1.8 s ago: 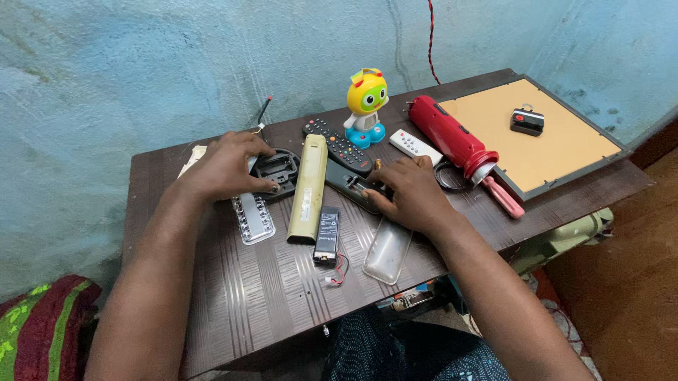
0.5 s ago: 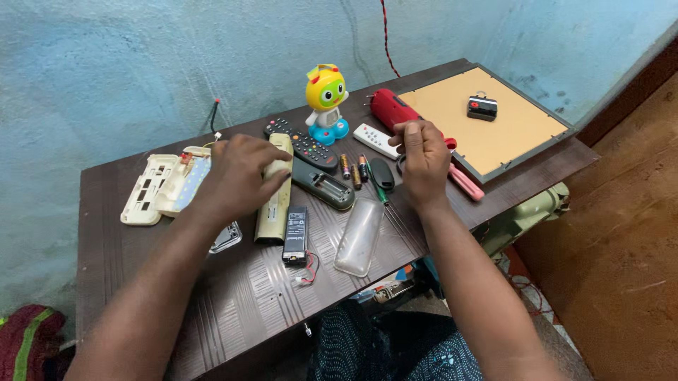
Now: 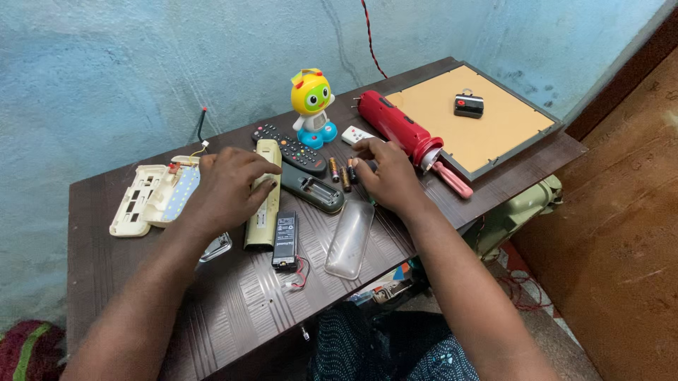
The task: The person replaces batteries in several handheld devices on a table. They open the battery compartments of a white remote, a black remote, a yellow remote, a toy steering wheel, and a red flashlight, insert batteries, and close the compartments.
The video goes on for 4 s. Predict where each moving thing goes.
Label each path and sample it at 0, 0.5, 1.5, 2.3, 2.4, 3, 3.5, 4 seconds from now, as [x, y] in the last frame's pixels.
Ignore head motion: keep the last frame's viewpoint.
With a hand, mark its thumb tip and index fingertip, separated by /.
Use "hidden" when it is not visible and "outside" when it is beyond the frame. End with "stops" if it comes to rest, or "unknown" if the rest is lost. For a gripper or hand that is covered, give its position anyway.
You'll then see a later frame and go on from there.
black and copper AA battery: [352, 169] [352, 169] [348, 167] [344, 160] [344, 159] [361, 148] [367, 148] [374, 131]
left hand: [270, 187]/[276, 175] [219, 168]/[224, 152] [280, 188]/[256, 162] [301, 208]/[317, 176] [299, 207]/[317, 178] [303, 211]/[320, 178] stops
right hand: [355, 163]/[357, 149] [356, 186]/[345, 165] [349, 181]/[344, 154] [343, 176]/[341, 146] [343, 174]/[343, 145] [368, 156]/[356, 139] [374, 155]/[358, 132] [386, 133]/[381, 128]

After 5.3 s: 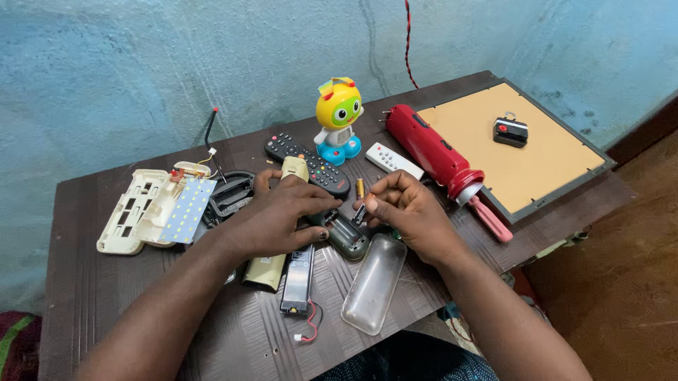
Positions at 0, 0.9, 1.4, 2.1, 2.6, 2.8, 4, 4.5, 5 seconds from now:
yellow remote with dark grey back: [340, 231] [337, 223] [337, 228] [334, 232] [335, 232] [336, 225] [346, 224] [356, 231] [360, 235]
black and copper AA battery: [361, 213] [348, 190] [323, 198] [323, 199] [329, 210] [353, 222] stops
gold AA battery: [360, 189] [360, 189] [360, 189] [360, 189] [360, 189] [360, 189] [363, 185] [375, 173] [374, 172]
left hand: [321, 241]/[338, 207] [323, 237]/[339, 197] [322, 236]/[334, 202] [323, 236]/[332, 203] [323, 237]/[335, 205] [320, 237]/[337, 205] [318, 237]/[344, 199] [329, 246]/[354, 207] [335, 248]/[357, 209]
right hand: [371, 200]/[374, 193] [362, 208]/[368, 195] [346, 213]/[347, 202] [339, 227]/[338, 213] [356, 228]/[349, 218] [388, 179]/[382, 175] [361, 190]/[366, 185] [367, 178]/[373, 166] [378, 174]/[381, 149]

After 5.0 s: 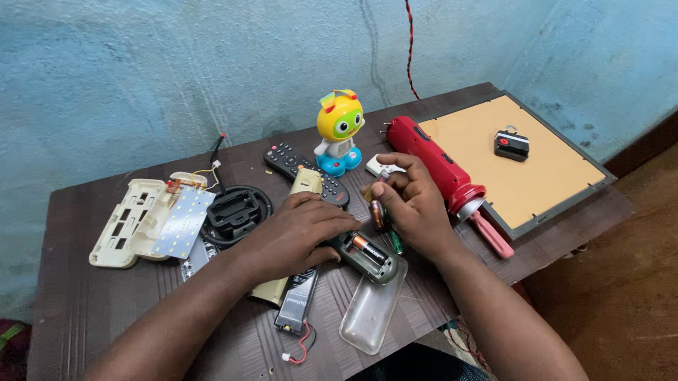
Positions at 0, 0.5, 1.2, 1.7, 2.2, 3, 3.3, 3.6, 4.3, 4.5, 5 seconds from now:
yellow remote with dark grey back: [360, 251] [363, 253] [360, 258] [351, 253] [359, 255] [346, 225] [365, 206] [360, 193] [354, 190] stops
gold AA battery: [375, 186] [369, 218] [371, 260] [358, 245] [369, 258] hidden hidden hidden hidden hidden hidden
left hand: [335, 263]/[357, 224] [334, 265]/[355, 226] [336, 266]/[352, 229] [337, 264]/[354, 226] [338, 264]/[354, 228] [326, 249]/[339, 197] [314, 232]/[324, 177] [314, 202]/[317, 182] [345, 224]/[345, 193] [346, 224]/[345, 192] [347, 228]/[352, 198]
right hand: [379, 189]/[382, 164] [368, 219]/[368, 201] [356, 255]/[364, 243] [375, 259]/[355, 249] [372, 240]/[359, 231] [377, 246]/[363, 221] [387, 224]/[389, 193] [392, 208]/[389, 185] [366, 225]/[362, 202] [366, 228]/[361, 206] [361, 234]/[356, 210]

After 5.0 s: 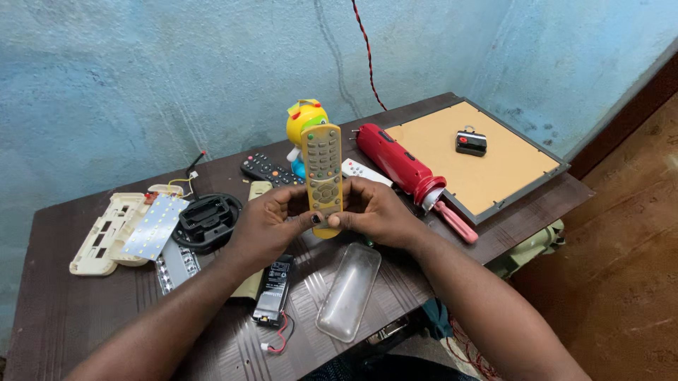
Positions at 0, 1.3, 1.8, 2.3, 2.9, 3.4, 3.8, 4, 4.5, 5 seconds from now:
yellow remote with dark grey back: [323, 180] [324, 184] [313, 198] [304, 213] [306, 223] [308, 221] [307, 223] [309, 225] [303, 233] [306, 235]
long cream plastic device: [252, 243] [252, 243] [252, 243] [252, 243] [252, 243] [247, 254] [243, 249] [247, 243] [259, 225] [262, 220]
left hand: [318, 217]/[322, 191] [317, 217]/[319, 197] [305, 195]/[310, 191] [268, 194]/[252, 191] [279, 218]/[243, 207] [280, 220]/[244, 201] [279, 208]/[237, 201] [281, 202]/[240, 194] [291, 189]/[256, 161] [302, 192]/[265, 159]
right hand: [332, 222]/[328, 202] [337, 218]/[329, 199] [330, 229]/[322, 209] [334, 231]/[320, 211] [329, 239]/[320, 206] [329, 235]/[321, 201] [330, 234]/[320, 203] [330, 233]/[320, 207] [321, 234]/[320, 215] [325, 194]/[323, 165]

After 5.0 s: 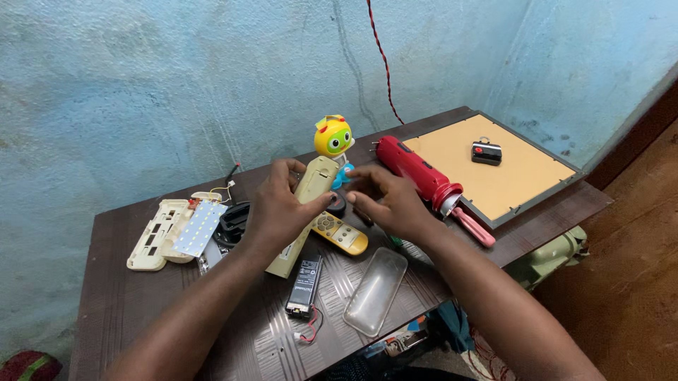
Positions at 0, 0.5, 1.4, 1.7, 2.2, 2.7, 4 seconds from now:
long cream plastic device: [301, 216] [306, 212] [315, 201] [307, 200] [306, 204] [311, 213] [280, 185]
left hand: [331, 197]/[299, 169] [329, 208]/[309, 170] [313, 183]/[322, 159] [305, 181]/[318, 162] [308, 184]/[320, 165] [336, 211]/[333, 172] [281, 156]/[292, 150]
right hand: [351, 199]/[349, 174] [333, 194]/[336, 170] [337, 195]/[351, 169] [340, 214]/[349, 206] [345, 199]/[350, 189] [356, 188]/[362, 149] [339, 211]/[337, 195]

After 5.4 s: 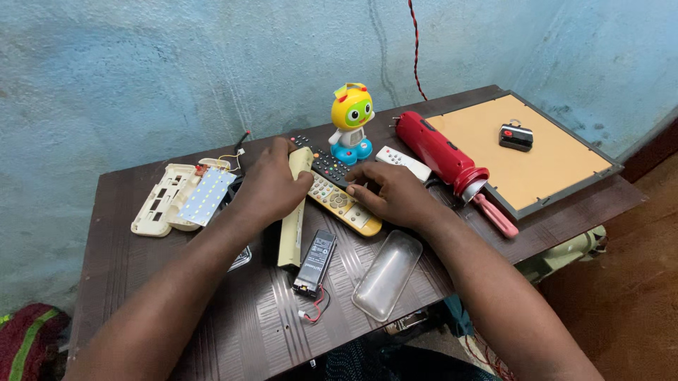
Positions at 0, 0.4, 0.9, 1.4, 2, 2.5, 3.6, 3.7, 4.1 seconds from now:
yellow remote with dark grey back: [341, 203] [330, 195] [337, 195] [355, 205] stops
long cream plastic device: [295, 207] [291, 208] [292, 211] [312, 224] stops
clear plastic cover: [387, 275] [387, 275] [387, 275] [387, 275] [387, 275] [387, 275] [374, 263] stops
left hand: [306, 174]/[287, 146] [304, 177]/[293, 148] [300, 182]/[280, 148] [298, 185]/[271, 161] [328, 194]/[323, 166] [422, 225]/[414, 203] [402, 229]/[416, 217] [376, 205]/[388, 196] [354, 211]/[364, 203]
right hand: [351, 193]/[349, 181] [342, 231]/[341, 213] [345, 225]/[345, 208] [393, 162]/[397, 156] [389, 165]/[396, 157] [480, 165]/[486, 162] [485, 205]/[508, 182] [483, 204]/[493, 194] [408, 203]/[412, 191]

